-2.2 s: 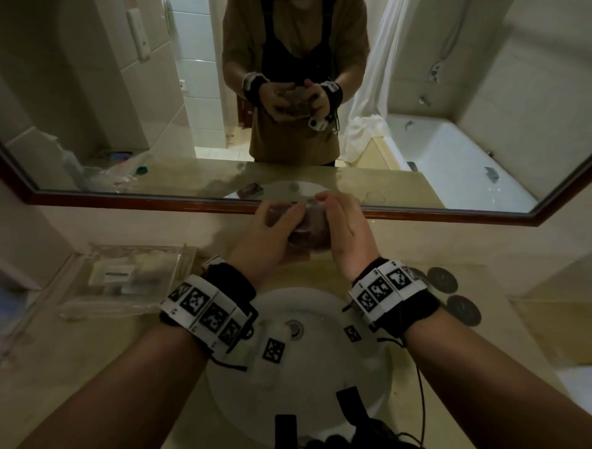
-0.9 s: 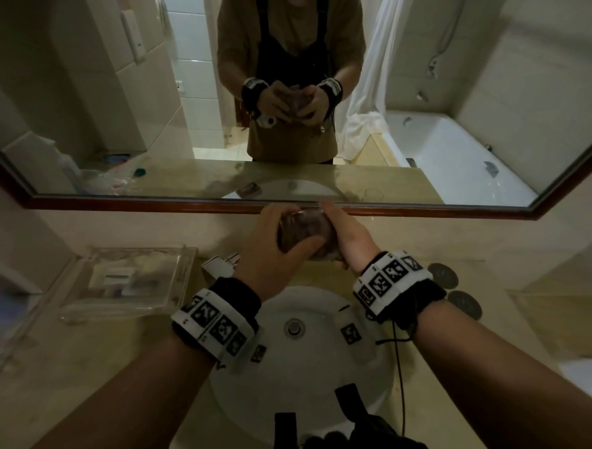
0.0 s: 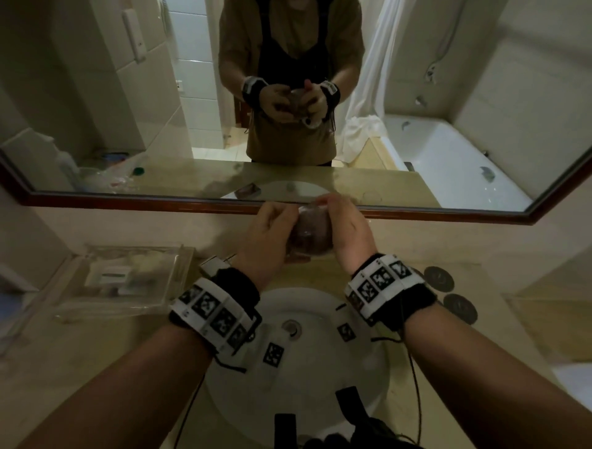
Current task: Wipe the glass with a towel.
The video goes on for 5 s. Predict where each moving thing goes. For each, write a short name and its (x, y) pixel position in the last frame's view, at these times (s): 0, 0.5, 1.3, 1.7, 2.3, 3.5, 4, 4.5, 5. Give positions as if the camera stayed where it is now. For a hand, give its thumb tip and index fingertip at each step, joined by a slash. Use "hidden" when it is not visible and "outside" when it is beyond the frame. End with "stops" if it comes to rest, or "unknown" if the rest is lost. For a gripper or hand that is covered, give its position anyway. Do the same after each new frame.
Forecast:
clear drinking glass: (307, 230) (309, 239) (311, 241) (303, 239) (271, 222) (277, 215) (286, 228) (294, 233) (298, 227)
brown towel: (314, 231) (320, 239) (322, 238) (326, 229) (308, 221) (308, 231) (315, 243) (324, 251) (335, 243)
left hand: (293, 205)/(299, 212) (329, 265)/(322, 232) (326, 269)/(316, 213) (317, 261)/(306, 214) (281, 208)/(274, 205) (270, 181)/(271, 189) (288, 190)/(287, 203) (302, 201)/(298, 211) (306, 191)/(312, 207)
right hand: (326, 193)/(313, 207) (332, 193)/(312, 218) (328, 194)/(321, 220) (344, 189)/(340, 222) (322, 198)/(310, 197) (289, 223)/(307, 188) (295, 231)/(305, 205) (300, 234)/(315, 207) (319, 231)/(326, 200)

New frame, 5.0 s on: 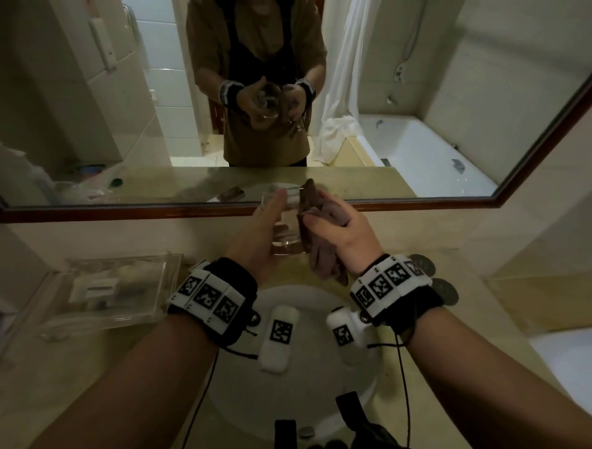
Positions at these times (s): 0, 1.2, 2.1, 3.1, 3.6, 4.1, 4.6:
clear drinking glass: (287, 220) (326, 240) (373, 228) (395, 239) (434, 237) (422, 248) (410, 253)
brown towel: (323, 233) (356, 256) (398, 254) (457, 255) (488, 262) (463, 269) (453, 269)
left hand: (292, 185)/(299, 201) (330, 214)/(342, 228) (365, 208)/(381, 220) (403, 238)/(380, 231) (441, 236)/(419, 222) (419, 244)/(408, 230) (412, 257)/(406, 240)
right hand: (306, 222)/(311, 193) (338, 238)/(344, 219) (389, 229)/(380, 232) (459, 228)/(451, 231) (495, 237)/(484, 242) (468, 249)/(462, 253) (452, 251)/(452, 253)

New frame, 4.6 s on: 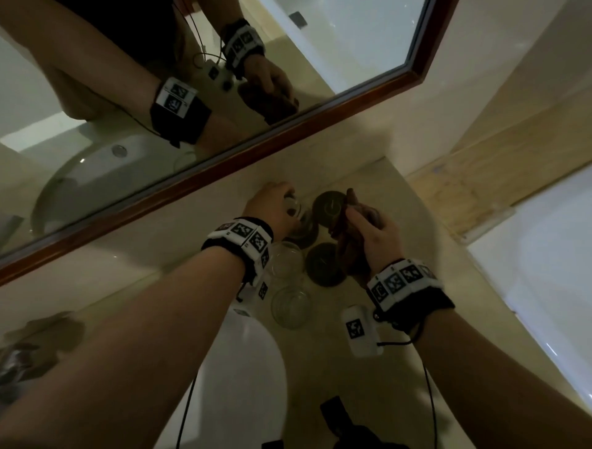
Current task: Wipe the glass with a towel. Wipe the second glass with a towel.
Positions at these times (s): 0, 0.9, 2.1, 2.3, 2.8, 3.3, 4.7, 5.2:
brown towel: (352, 237) (343, 240) (341, 289) (340, 295) (349, 307) (280, 320) outside outside
clear drinking glass: (291, 306) (291, 306) (291, 306) (292, 306) (292, 306) (223, 337) outside outside
left hand: (301, 221)/(291, 192) (302, 227)/(299, 198) (308, 317)/(277, 274) (311, 324)/(274, 278) (313, 320)/(279, 285) (235, 341)/(206, 305) (6, 423)/(79, 397) outside
right hand: (346, 207)/(348, 207) (338, 214)/(340, 212) (317, 282)/(336, 245) (319, 289)/(337, 249) (330, 300)/(346, 261) (253, 321)/(269, 269) outside/(41, 397) outside

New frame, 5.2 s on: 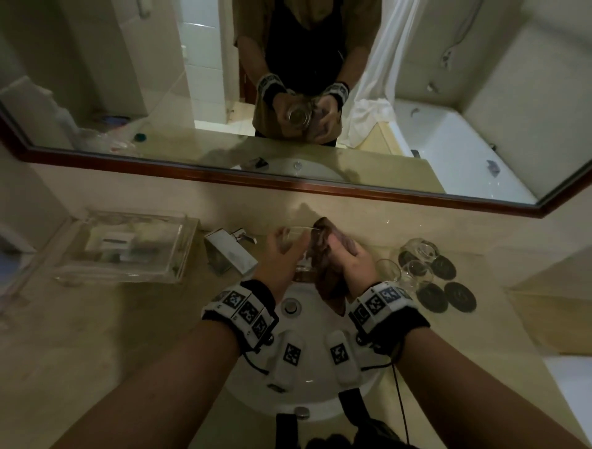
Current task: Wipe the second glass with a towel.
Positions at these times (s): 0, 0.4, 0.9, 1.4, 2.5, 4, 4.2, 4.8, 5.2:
brown towel: (329, 264) (336, 245) (344, 242) (339, 239) (335, 238) (336, 240) (336, 242) (342, 243) (341, 242)
clear drinking glass: (300, 252) (312, 238) (320, 232) (320, 225) (320, 228) (324, 226) (324, 225) (332, 224) (332, 224)
left hand: (310, 228)/(291, 228) (315, 211)/(311, 209) (333, 209)/(323, 210) (322, 200)/(311, 201) (310, 198)/(316, 207) (318, 187)/(322, 211) (334, 211)/(327, 209) (332, 203)/(325, 205) (322, 195)/(325, 210)
right hand: (327, 236)/(322, 235) (333, 217)/(333, 206) (342, 220)/(344, 204) (338, 219)/(343, 204) (329, 231)/(330, 200) (320, 240)/(326, 200) (310, 241)/(332, 195) (315, 243)/(348, 198) (320, 237)/(353, 196)

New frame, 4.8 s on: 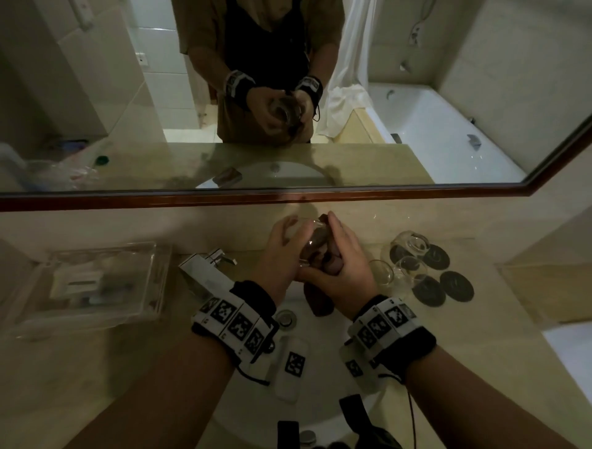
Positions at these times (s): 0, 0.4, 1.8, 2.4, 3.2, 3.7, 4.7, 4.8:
brown towel: (323, 263) (322, 261) (327, 258) (331, 262) (332, 258) (336, 255) (332, 245) (336, 247)
clear drinking glass: (310, 243) (310, 242) (306, 239) (311, 244) (319, 239) (318, 235) (314, 222) (319, 229)
left hand: (307, 218)/(301, 219) (295, 210)/(303, 224) (310, 218)/(311, 220) (310, 215)/(303, 225) (301, 215)/(306, 216) (312, 213)/(324, 218) (303, 188)/(314, 198) (307, 190)/(329, 205)
right hand: (292, 268)/(324, 211) (297, 259)/(329, 207) (295, 263)/(312, 217) (301, 271)/(327, 212) (306, 257)/(340, 209) (304, 251)/(329, 202) (300, 249)/(337, 187) (312, 250)/(341, 192)

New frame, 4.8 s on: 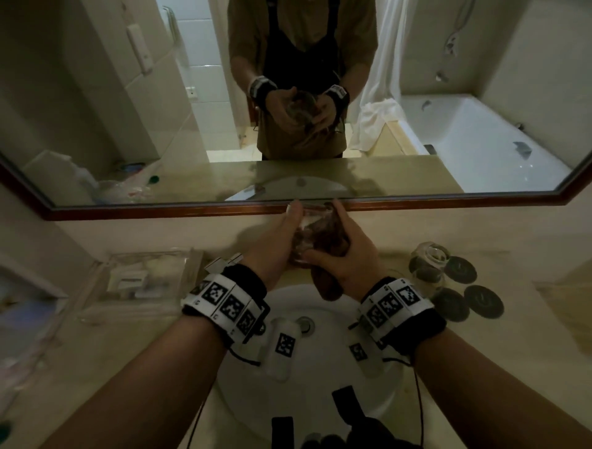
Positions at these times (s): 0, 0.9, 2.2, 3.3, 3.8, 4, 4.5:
brown towel: (329, 250) (353, 254) (313, 286) (321, 260) (319, 267) (317, 262) (321, 266)
clear drinking glass: (313, 233) (329, 234) (290, 261) (301, 242) (296, 248) (294, 246) (294, 255)
left hand: (299, 199)/(322, 213) (336, 226)/(326, 218) (306, 262)/(280, 237) (307, 239)/(295, 224) (308, 237)/(294, 227) (303, 227)/(295, 230) (297, 242)/(295, 240)
right hand: (305, 252)/(336, 201) (325, 259)/(341, 195) (284, 288)/(317, 238) (296, 257)/(323, 218) (291, 268)/(319, 222) (288, 267)/(315, 214) (296, 266)/(313, 229)

